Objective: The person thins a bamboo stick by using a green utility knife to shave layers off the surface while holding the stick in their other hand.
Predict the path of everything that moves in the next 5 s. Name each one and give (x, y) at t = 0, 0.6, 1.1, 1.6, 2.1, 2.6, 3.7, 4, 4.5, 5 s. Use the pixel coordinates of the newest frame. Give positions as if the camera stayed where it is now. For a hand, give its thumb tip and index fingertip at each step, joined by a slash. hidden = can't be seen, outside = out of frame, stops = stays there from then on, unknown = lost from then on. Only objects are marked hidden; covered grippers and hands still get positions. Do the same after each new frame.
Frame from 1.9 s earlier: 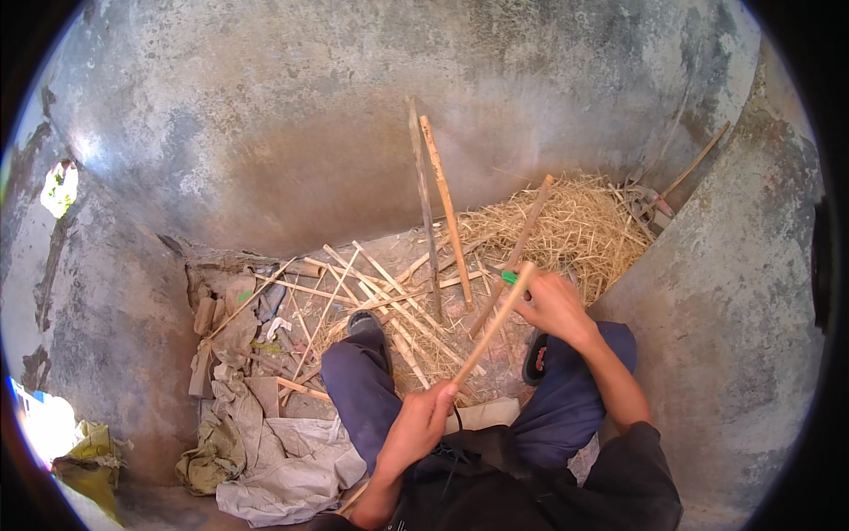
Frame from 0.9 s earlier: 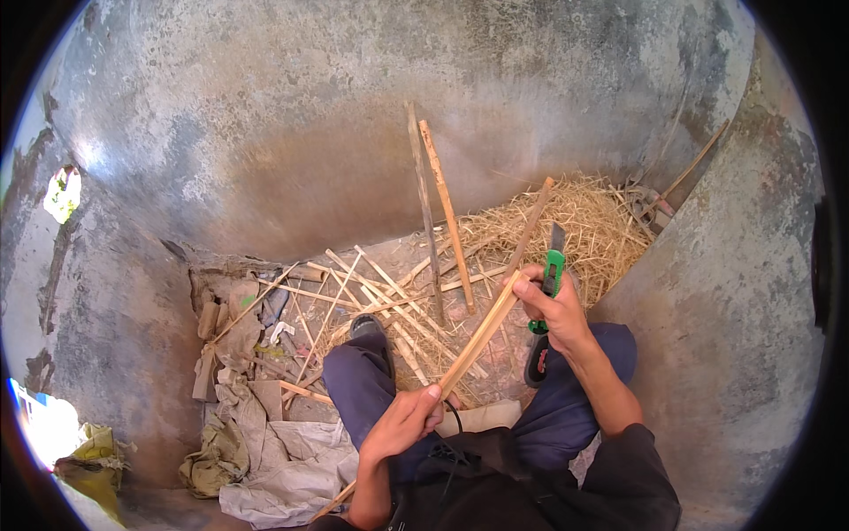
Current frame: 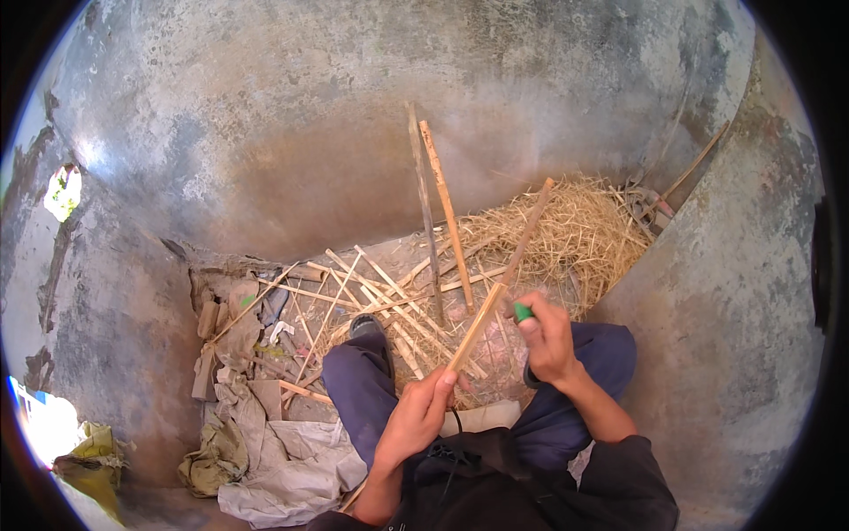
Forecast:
split bamboo stick: (452, 369) (455, 362) (450, 365) (448, 364) (444, 392) (447, 367) (445, 376) (446, 366) (450, 364) (446, 373)
green utility knife: (521, 312) (486, 344) (495, 317) (498, 304) (586, 241) (494, 336) (556, 278) (497, 332) (482, 348) (485, 350)
left hand: (451, 373)/(464, 386) (456, 370)/(459, 379) (450, 370)/(454, 388) (447, 369)/(450, 388) (440, 395)/(443, 411) (448, 372)/(444, 387) (448, 383)/(440, 395) (449, 372)/(441, 385) (454, 370)/(442, 380) (459, 369)/(449, 372)
right hand: (510, 324)/(509, 311) (475, 357)/(486, 334) (485, 326)/(499, 312) (490, 313)/(503, 300) (571, 247)/(574, 246) (483, 346)/(492, 330) (545, 276)/(549, 273) (484, 339)/(494, 328) (471, 356)/(482, 344) (473, 360)/(485, 346)

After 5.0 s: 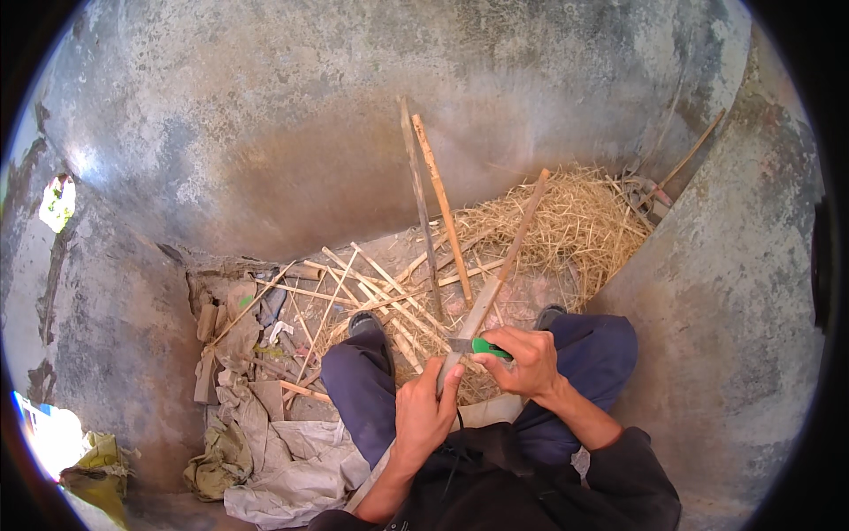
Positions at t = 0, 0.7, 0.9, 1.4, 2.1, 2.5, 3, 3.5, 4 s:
split bamboo stick: (446, 370) (449, 399) (457, 369) (453, 368) (446, 368) (454, 368) (452, 396) (453, 383) (443, 393)
green utility knife: (484, 346) (559, 273) (521, 313) (479, 356) (512, 311) (479, 351) (576, 250) (526, 307) (554, 298)
left hand: (458, 366)/(449, 369) (463, 387)/(457, 392) (458, 373)/(456, 386) (459, 369)/(453, 379) (436, 370)/(448, 392) (452, 368)/(459, 386) (446, 393)/(451, 419) (445, 369)/(459, 408) (450, 397)/(442, 378)
right hand: (473, 356)/(485, 342) (539, 277)/(543, 272) (509, 319)/(516, 307) (467, 366)/(482, 350) (501, 318)/(509, 305) (467, 362)/(478, 345) (556, 257)/(559, 255) (501, 312)/(494, 306) (525, 297)/(518, 301)

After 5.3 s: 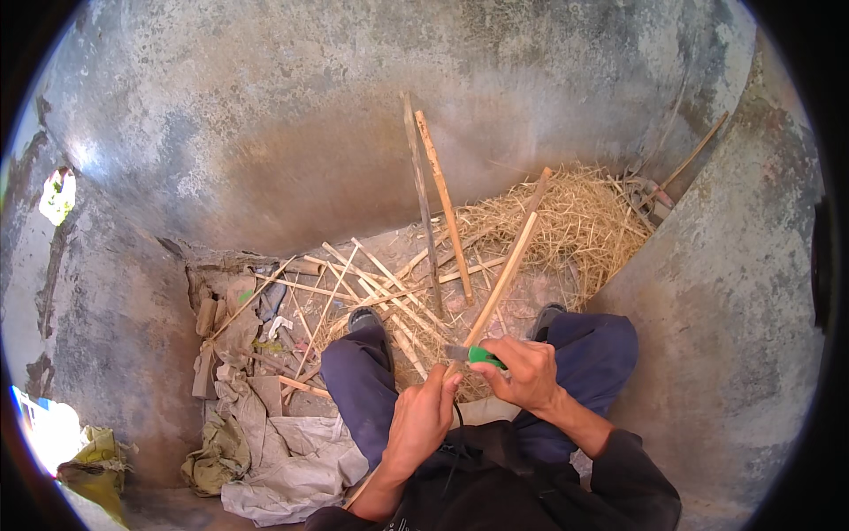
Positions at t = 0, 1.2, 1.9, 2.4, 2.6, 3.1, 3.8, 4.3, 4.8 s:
split bamboo stick: (470, 341) (463, 345) (449, 356) (459, 344) (456, 345) (450, 358) (463, 342) (456, 354) (439, 354)
green utility knife: (480, 356) (476, 359) (491, 337) (475, 358) (471, 362) (487, 336) (477, 357) (484, 337) (507, 313)
left hand: (457, 377)/(446, 383) (451, 373)/(436, 381) (443, 376)/(430, 388) (444, 370)/(441, 372) (449, 371)/(438, 368) (447, 372)/(441, 376) (444, 371)/(445, 376) (446, 375)/(441, 384) (427, 374)/(437, 380)
right hand: (470, 367)/(482, 347) (467, 369)/(477, 353) (483, 345)/(489, 334) (467, 366)/(476, 353) (463, 372)/(472, 358) (483, 344)/(495, 332) (467, 366)/(480, 352) (488, 337)/(496, 322) (500, 319)/(505, 312)

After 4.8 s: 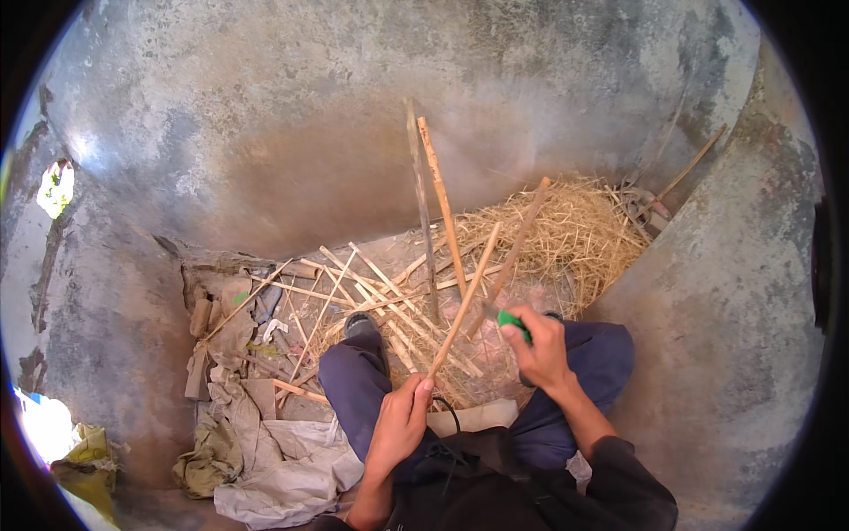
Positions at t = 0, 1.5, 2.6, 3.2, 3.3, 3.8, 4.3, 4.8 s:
split bamboo stick: (439, 360) (463, 347) (462, 348) (440, 365) (438, 359) (464, 343) (439, 370) (419, 357)
green utility knife: (508, 320) (478, 361) (481, 364) (563, 273) (536, 304) (477, 357) (559, 261) (537, 288)
left hand: (428, 380)/(437, 386) (448, 380)/(449, 376) (455, 385)/(437, 370) (432, 389)/(429, 383) (430, 379)/(434, 376) (447, 377)/(449, 371) (427, 391)/(434, 393) (405, 371)/(421, 389)
right hand: (501, 326)/(506, 319) (468, 370)/(482, 357) (471, 375)/(481, 358) (555, 278)/(557, 276) (526, 309)/(532, 303) (468, 368)/(479, 351) (547, 274)/(557, 262) (529, 301)/(541, 279)

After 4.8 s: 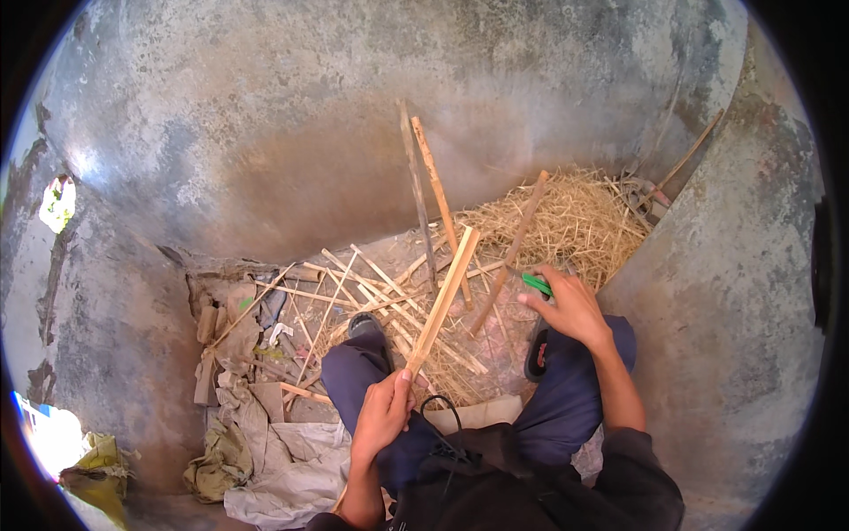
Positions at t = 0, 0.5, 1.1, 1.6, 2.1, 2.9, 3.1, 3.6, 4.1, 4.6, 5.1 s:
split bamboo stick: (418, 356) (441, 354) (449, 339) (448, 338) (443, 356) (462, 341) (461, 340) (449, 376) (446, 358) (461, 342) (455, 345)
green utility knife: (535, 283) (481, 346) (471, 351) (469, 348) (482, 323) (472, 354) (470, 352) (542, 265) (491, 332) (473, 353) (470, 358)
left hand: (404, 369)/(422, 387) (426, 366)/(438, 390) (433, 365)/(440, 381) (431, 368)/(438, 385) (431, 374)/(435, 392) (443, 376)/(449, 382) (445, 375)/(445, 381) (438, 392)/(439, 402) (433, 379)/(442, 390) (448, 375)/(444, 361) (449, 372)/(440, 380)
right hand: (527, 296)/(539, 274) (472, 357)/(479, 339) (463, 363)/(472, 344) (462, 359)/(473, 341) (486, 324)/(496, 314) (466, 363)/(476, 350) (463, 361)/(474, 347) (529, 279)/(537, 271) (482, 341)/(491, 327) (465, 365)/(475, 350) (460, 370)/(472, 355)

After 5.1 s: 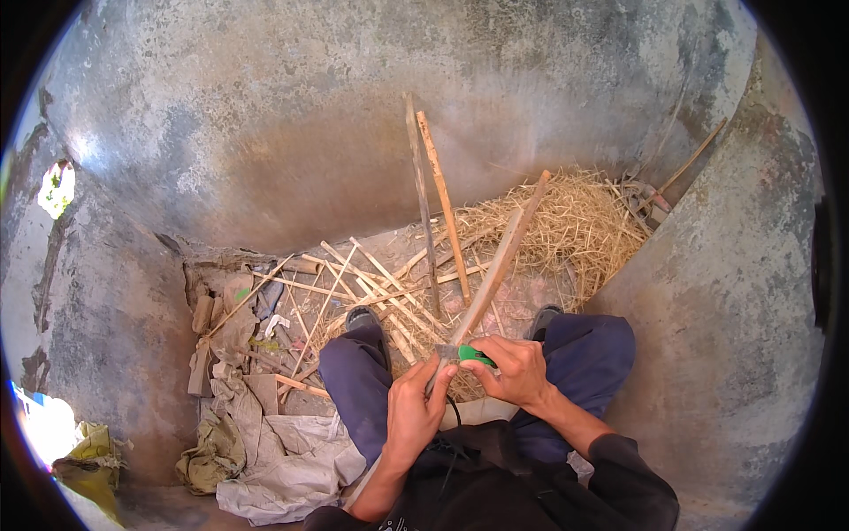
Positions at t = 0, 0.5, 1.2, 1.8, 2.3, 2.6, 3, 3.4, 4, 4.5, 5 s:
split bamboo stick: (456, 340) (446, 370) (450, 353) (453, 348) (453, 375) (455, 355) (464, 340) (466, 337) (455, 348) (441, 380) (437, 358)
green utility knife: (471, 353) (560, 262) (491, 348) (469, 364) (572, 274) (512, 333) (484, 354) (483, 348) (485, 328) (568, 223) (523, 299)
left hand: (450, 366)/(440, 374) (441, 385)/(438, 373) (446, 372)/(442, 354) (455, 371)/(447, 363) (447, 392)/(445, 378) (441, 369)/(459, 369) (445, 371)/(465, 375) (449, 369)/(460, 376) (438, 371)/(451, 383) (426, 398)/(440, 412) (422, 378)/(439, 398)
right hand: (461, 365)/(473, 350) (541, 273)/(547, 271) (479, 355)/(490, 342) (460, 374)/(473, 359) (557, 276)/(561, 274) (501, 339)/(509, 328) (475, 363)/(485, 348) (473, 359)/(486, 344) (480, 333)/(491, 320) (553, 227)/(562, 230) (513, 306)/(518, 298)

